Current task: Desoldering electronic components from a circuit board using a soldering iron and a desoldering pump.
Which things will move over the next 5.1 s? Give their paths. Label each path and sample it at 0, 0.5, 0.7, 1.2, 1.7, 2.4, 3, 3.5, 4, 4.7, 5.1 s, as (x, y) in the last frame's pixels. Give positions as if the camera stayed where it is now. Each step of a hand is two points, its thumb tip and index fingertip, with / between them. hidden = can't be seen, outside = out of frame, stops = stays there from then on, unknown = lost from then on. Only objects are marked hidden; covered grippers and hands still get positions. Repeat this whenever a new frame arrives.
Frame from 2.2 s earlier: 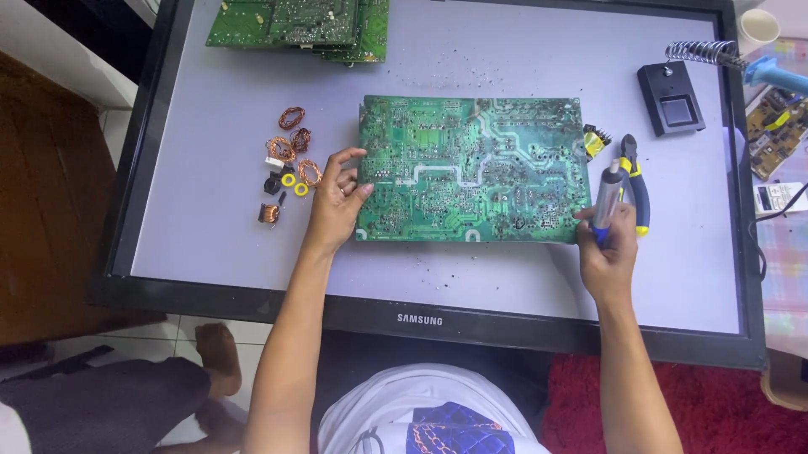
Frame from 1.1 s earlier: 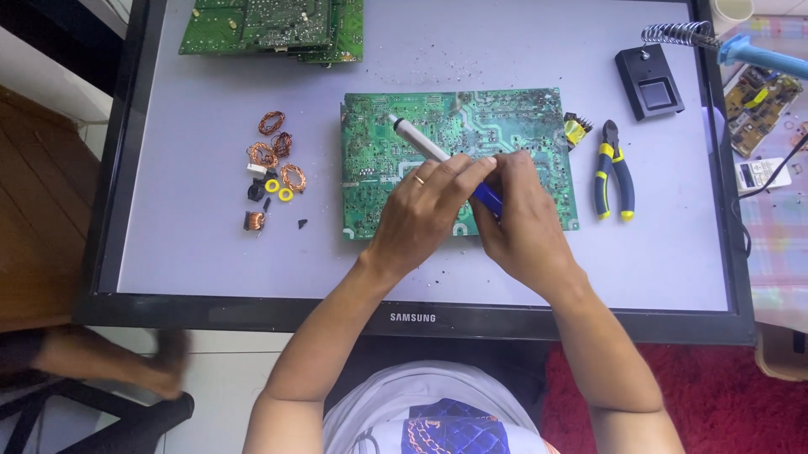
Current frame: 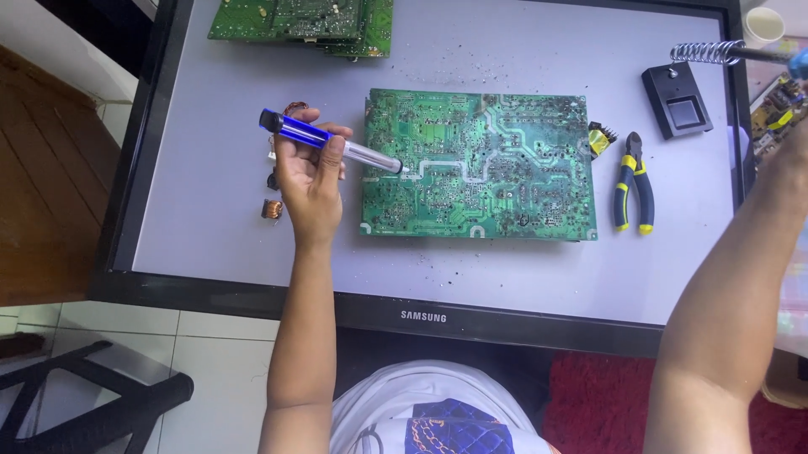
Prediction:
blue and silver desoldering pump: (333, 144) (345, 136) (362, 136) (376, 148) (389, 134) (383, 128) (372, 132) (367, 135) (364, 137) (370, 136) (374, 135)
light blue soldering iron: (700, 98) (625, 127) (594, 139) (548, 150) (547, 151) (526, 132) (491, 108) (504, 128) (520, 107) (496, 127) (543, 123)
left hand: (337, 139)/(315, 118) (347, 130)/(332, 110) (364, 125)/(362, 110) (329, 131)/(379, 153) (384, 128)/(415, 129) (387, 122)/(403, 111) (389, 128)/(381, 116) (383, 129)/(375, 123) (378, 130)/(370, 125) (393, 131)/(379, 124) (398, 132)/(381, 124)

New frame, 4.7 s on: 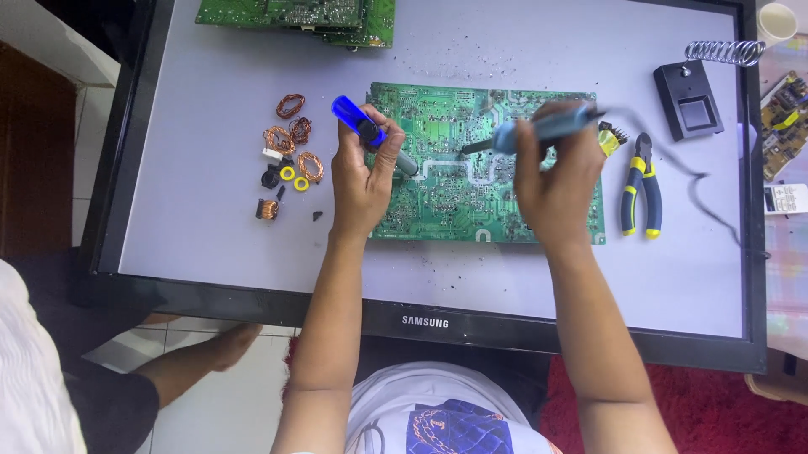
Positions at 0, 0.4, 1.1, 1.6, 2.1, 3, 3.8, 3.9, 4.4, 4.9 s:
blue and silver desoldering pump: (376, 139) (380, 137) (377, 139) (375, 138) (379, 138) (384, 147) (381, 147) (382, 147) (369, 129) (390, 128)
light blue soldering iron: (516, 135) (557, 125) (561, 136) (544, 113) (523, 94) (566, 143) (531, 148) (526, 139) (530, 127) (511, 133)
left hand: (402, 134)/(386, 125) (406, 135)/(387, 125) (400, 136)/(384, 127) (396, 136)/(382, 123) (400, 138)/(385, 123) (412, 151)/(397, 140) (410, 150)/(394, 140) (410, 150)/(394, 140) (387, 124)/(378, 112) (413, 124)/(397, 108)
right hand: (527, 120)/(541, 117) (592, 102)/(600, 110) (605, 116)/(600, 124) (559, 91)/(571, 86) (525, 68)/(541, 68) (604, 128)/(608, 131) (547, 133)/(566, 134) (540, 120)/(560, 118) (542, 102)/(565, 97) (514, 118)/(533, 113)

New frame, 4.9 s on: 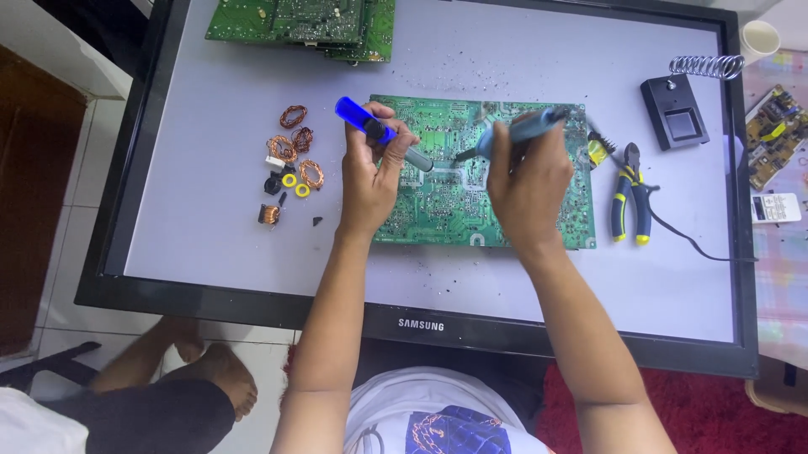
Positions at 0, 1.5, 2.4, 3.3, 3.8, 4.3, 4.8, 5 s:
blue and silver desoldering pump: (385, 135) (403, 127) (436, 122) (388, 137) (374, 152) (394, 155) (406, 142) (391, 140)
light blue soldering iron: (500, 140) (509, 164) (574, 172) (533, 166) (543, 173) (544, 168) (539, 166) (535, 165)
left hand: (407, 131)/(392, 116) (422, 126)/(406, 108) (458, 125)/(445, 107) (410, 139)/(403, 128) (370, 147)/(386, 142) (373, 143)/(411, 164) (403, 137)/(431, 123) (386, 135)/(413, 124)
right hand: (502, 126)/(520, 121) (519, 158)/(529, 154) (614, 167)/(612, 169) (561, 163)/(564, 159) (571, 162)/(576, 160) (577, 156)/(580, 155) (575, 158)/(578, 157) (567, 160)/(571, 157)

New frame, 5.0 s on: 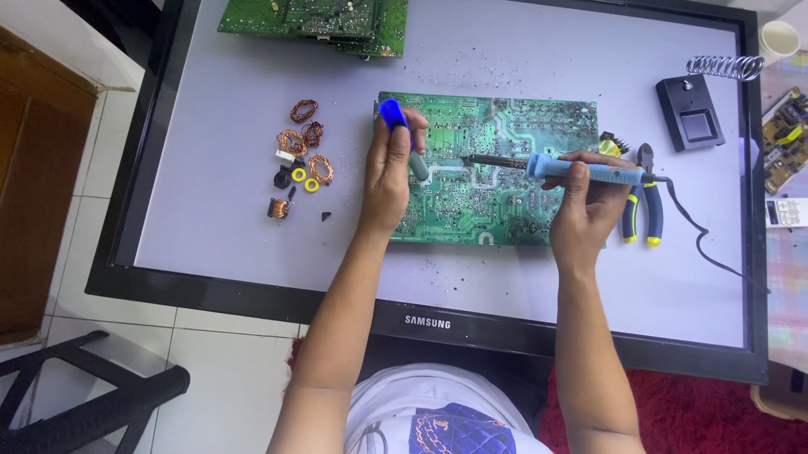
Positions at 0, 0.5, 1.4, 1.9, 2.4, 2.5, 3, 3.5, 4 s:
blue and silver desoldering pump: (404, 139) (360, 147) stops
light blue soldering iron: (548, 166) (545, 155) (536, 143) (542, 123) (524, 132) (530, 124) (553, 126) (559, 124) (546, 103)
left hand: (399, 133)/(426, 123) (358, 134)/(356, 128) (345, 138)/(344, 133) stops
right hand: (581, 162)/(584, 159) (564, 144)/(578, 143) (545, 129)/(559, 128) (556, 98)/(574, 111) (525, 127)/(533, 117) (531, 112)/(542, 106) (578, 103)/(582, 112) (590, 100)/(589, 103) (558, 82)/(568, 80)

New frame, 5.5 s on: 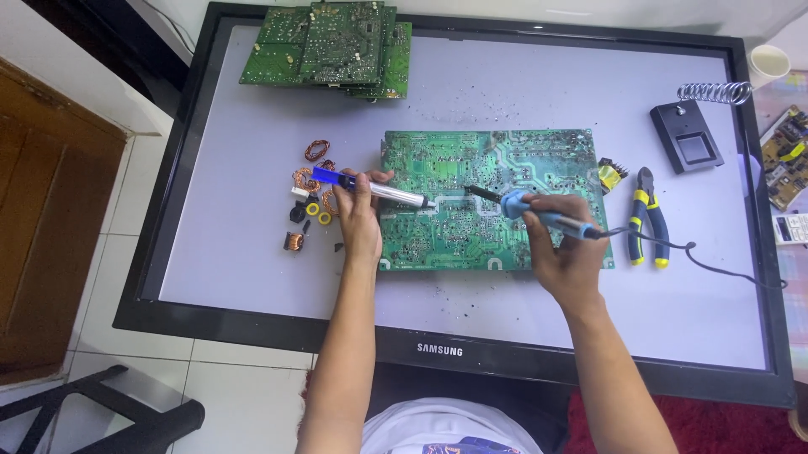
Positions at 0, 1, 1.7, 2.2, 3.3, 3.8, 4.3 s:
light blue soldering iron: (521, 207) (533, 156) (537, 155) (546, 143) (509, 175) (548, 184) (550, 178)
right hand: (525, 204)/(536, 202) (547, 134)/(559, 145) (559, 133)/(565, 138) (568, 118)/(567, 124) (509, 168)/(516, 162) (563, 178)/(569, 176) (566, 168)/(571, 170)

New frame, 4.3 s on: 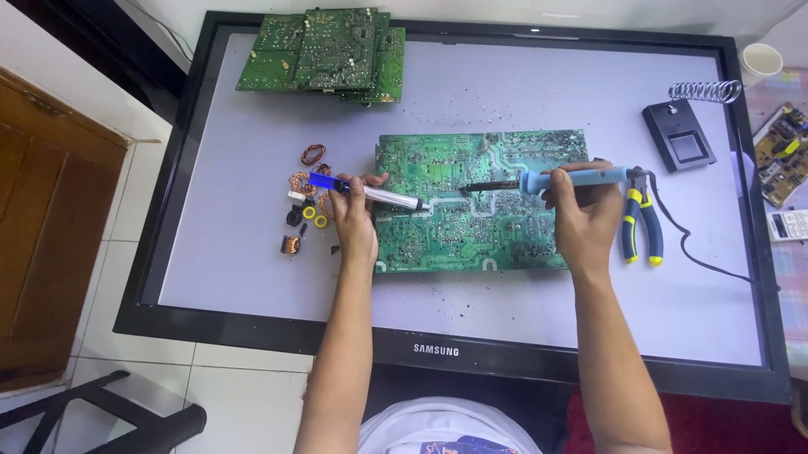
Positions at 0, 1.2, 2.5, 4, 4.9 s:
blue and silver desoldering pump: (366, 192) (389, 164) (434, 148) (379, 157) (362, 188)
light blue soldering iron: (540, 182) (512, 169) (572, 195) (499, 168) (537, 164)
left hand: (353, 182)/(353, 179) (385, 156)/(392, 133) (446, 150)/(454, 138) (375, 144)/(391, 138) (342, 170)/(351, 166)
right hand: (555, 172)/(561, 173) (510, 156)/(523, 157) (604, 184)/(602, 187) (497, 158)/(510, 158) (550, 144)/(558, 152)

